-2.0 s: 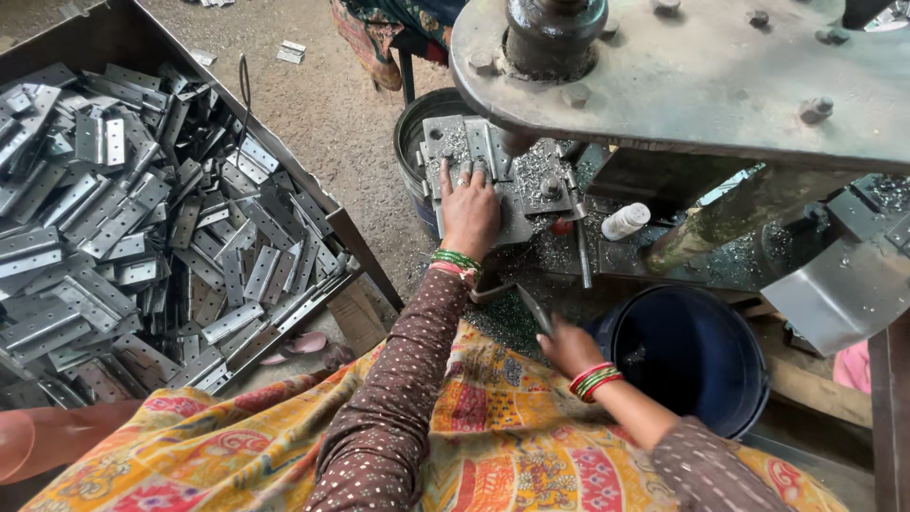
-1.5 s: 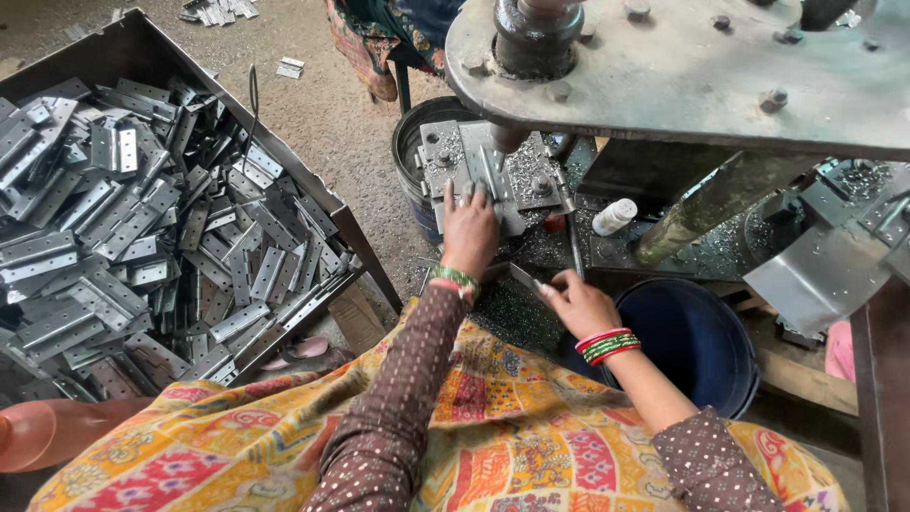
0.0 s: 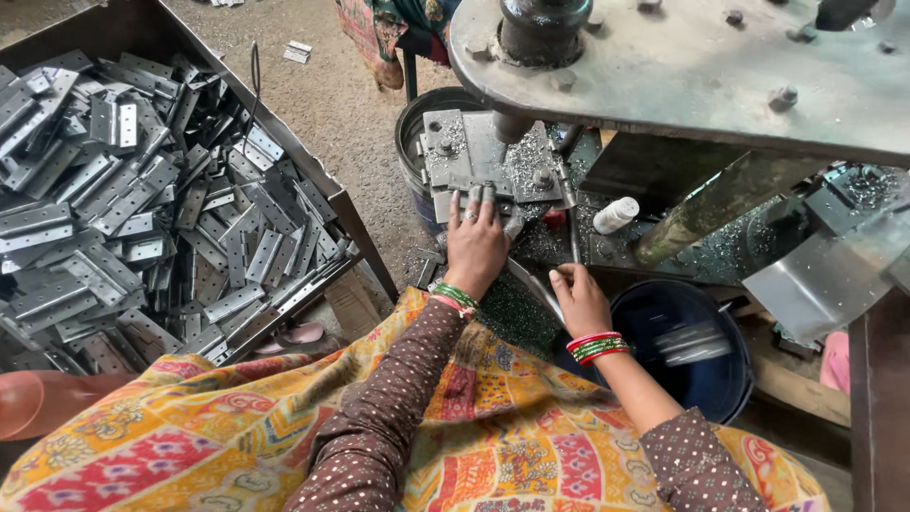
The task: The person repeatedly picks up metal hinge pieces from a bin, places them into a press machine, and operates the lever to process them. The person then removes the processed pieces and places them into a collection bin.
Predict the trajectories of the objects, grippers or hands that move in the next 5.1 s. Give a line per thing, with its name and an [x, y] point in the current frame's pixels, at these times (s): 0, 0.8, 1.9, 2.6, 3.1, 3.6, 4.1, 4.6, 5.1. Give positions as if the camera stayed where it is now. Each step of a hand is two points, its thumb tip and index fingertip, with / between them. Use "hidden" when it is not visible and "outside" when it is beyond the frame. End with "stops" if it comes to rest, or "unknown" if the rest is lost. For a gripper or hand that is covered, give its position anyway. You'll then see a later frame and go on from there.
steel hinge: [491, 203] [499, 203] [503, 182] [499, 180] [498, 169] [501, 165] [492, 157] [486, 153] [486, 143]
left hand: [502, 222]/[491, 193] [510, 231]/[479, 190] [510, 219]/[495, 195] [502, 215]/[492, 191] [495, 205]/[493, 195] [497, 208]/[495, 198] [489, 201]/[491, 194] [489, 197]/[488, 191] [486, 194]/[487, 185]
right hand: [555, 273]/[564, 271] [557, 277]/[564, 278] [534, 320]/[553, 307] [536, 312]/[558, 300] [536, 312]/[557, 301] [537, 322]/[552, 315] [534, 322]/[549, 314] [537, 319]/[554, 311] [532, 326]/[546, 314]

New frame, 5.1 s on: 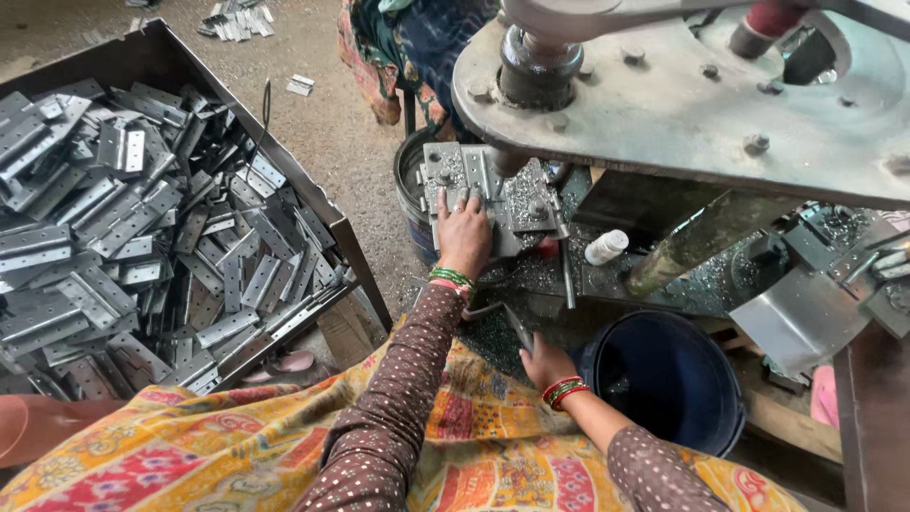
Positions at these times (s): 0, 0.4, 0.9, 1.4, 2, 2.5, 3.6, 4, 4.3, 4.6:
steel hinge: hidden hidden hidden hidden hidden [269, 190] [452, 229] [499, 245] [495, 240] [488, 219]
bent metal lever handle: [518, 326] [520, 332] [526, 312] [532, 305] [517, 306] [508, 307] [529, 302] [532, 312] stops
left hand: [480, 221]/[481, 213] [485, 220]/[484, 213] [334, 230]/[332, 208] [304, 229]/[278, 198] [278, 235]/[278, 235] [265, 203]/[253, 204] [485, 285]/[479, 236] [506, 282]/[490, 243] [500, 276]/[486, 246] [500, 244]/[482, 222]
right hand: [524, 352]/[537, 340] [518, 353]/[534, 339] [535, 344]/[552, 330] [543, 335]/[558, 331] [526, 336]/[544, 330] [516, 337]/[533, 329] [534, 335]/[553, 328] [534, 338]/[554, 332] stops

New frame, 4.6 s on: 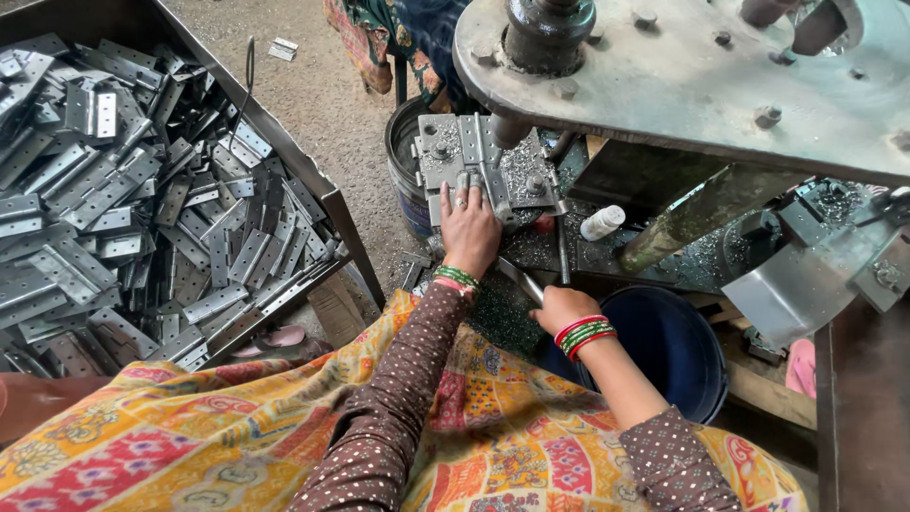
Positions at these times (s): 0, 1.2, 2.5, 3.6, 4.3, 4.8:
steel hinge: [486, 188] [487, 184] [479, 163] [474, 160] [471, 171] [478, 210]
bent metal lever handle: [523, 283] [519, 305] [516, 307] [516, 298] [512, 290] [502, 272]
left hand: [498, 213]/[480, 191] [490, 213]/[483, 196] [475, 197]/[478, 179] [476, 203]/[477, 201] [474, 215]/[475, 212] [472, 218]/[466, 205]
right hand: [531, 316]/[550, 310] [524, 324]/[537, 323] [521, 326]/[536, 323] [520, 327]/[537, 325] [515, 318]/[533, 316] [506, 300]/[524, 293]

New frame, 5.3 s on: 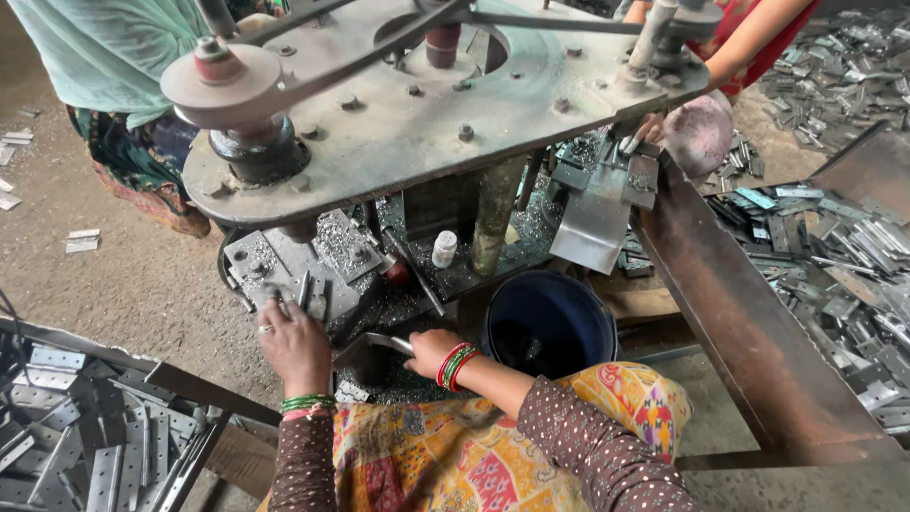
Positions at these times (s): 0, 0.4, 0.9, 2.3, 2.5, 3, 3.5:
steel hinge: [307, 297] [324, 296] [311, 282] [319, 290] [326, 281] [330, 284] [329, 277]
bent metal lever handle: [390, 341] [388, 347] [397, 353] [409, 355] [413, 350] [414, 347] [424, 351]
left hand: [312, 310]/[289, 292] [352, 313]/[317, 296] [349, 298]/[314, 287] [345, 305]/[323, 294] [351, 303]/[326, 292] [346, 302]/[329, 290] [342, 297]/[327, 285]
right hand: [406, 368]/[419, 352] [408, 372]/[421, 355] [420, 377]/[428, 365] [429, 376]/[439, 364] [433, 371]/[443, 356] [430, 371]/[443, 355] [438, 373]/[448, 354]

